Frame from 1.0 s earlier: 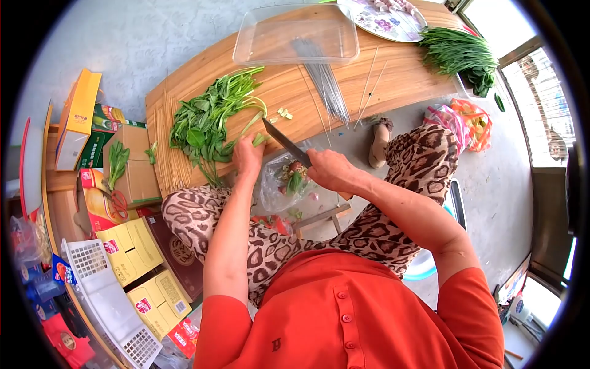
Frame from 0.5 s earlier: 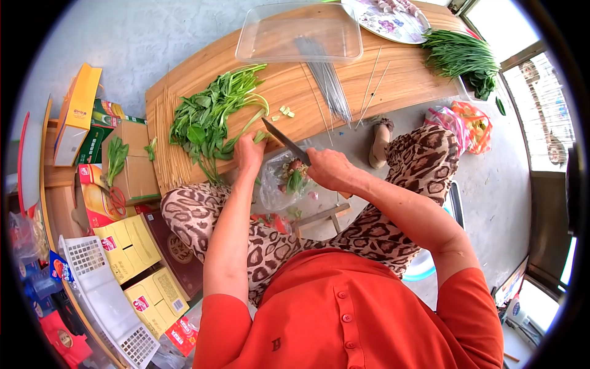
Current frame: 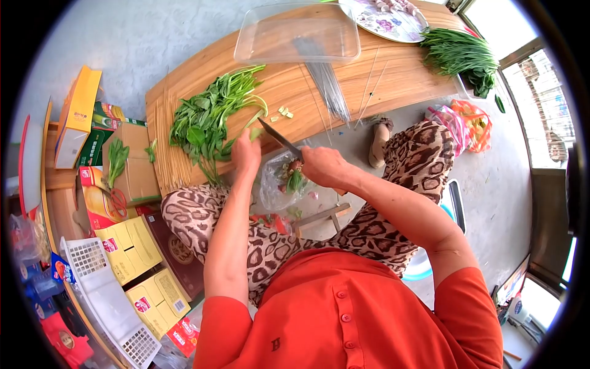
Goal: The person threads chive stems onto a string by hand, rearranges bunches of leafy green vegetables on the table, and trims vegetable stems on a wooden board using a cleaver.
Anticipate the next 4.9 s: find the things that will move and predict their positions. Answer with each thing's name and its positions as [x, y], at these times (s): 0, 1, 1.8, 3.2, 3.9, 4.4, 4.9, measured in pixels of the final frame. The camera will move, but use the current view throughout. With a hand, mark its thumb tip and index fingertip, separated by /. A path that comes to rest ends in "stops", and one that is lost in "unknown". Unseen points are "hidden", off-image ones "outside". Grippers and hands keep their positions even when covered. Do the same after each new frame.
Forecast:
cleaver with wooden handle: [287, 145] [285, 143] [283, 142] [313, 139] [305, 138] [299, 146] [305, 129]
small bunch of leafy greens: [251, 142] [247, 147] [248, 157] [289, 42] stops
leafy green stalk with curved pale stem: [248, 101] [248, 101] [248, 101] [248, 101] [247, 101] [218, 79] [232, 134]
left hand: [260, 137]/[254, 134] [255, 138]/[250, 138] [257, 139]/[256, 141] [213, 105]/[215, 100] [254, 104]/[262, 97] [198, 66]/[198, 66] [238, 108]/[239, 107]
right hand: [311, 161]/[310, 159] [311, 162]/[312, 160] [307, 160]/[307, 157] [332, 163]/[330, 161] [320, 161]/[320, 160] [314, 165]/[316, 164] [318, 150]/[322, 150]

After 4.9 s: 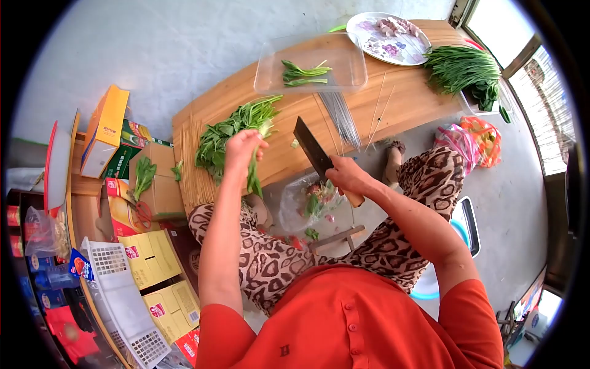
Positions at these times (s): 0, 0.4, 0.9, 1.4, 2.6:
cleaver with wooden handle: [317, 154] [311, 162] [303, 166] stops
leafy green stalk with curved pale stem: [254, 159] [267, 175] [270, 174] [269, 174] [266, 178]
left hand: [258, 136]/[259, 135] [275, 159]/[274, 159] [274, 162]/[275, 161] [275, 161]/[274, 161] [277, 158]/[278, 157]
right hand: [330, 173]/[333, 173] [326, 181]/[329, 181] [321, 185]/[323, 179] [321, 185]/[322, 181] [323, 179]/[324, 178]

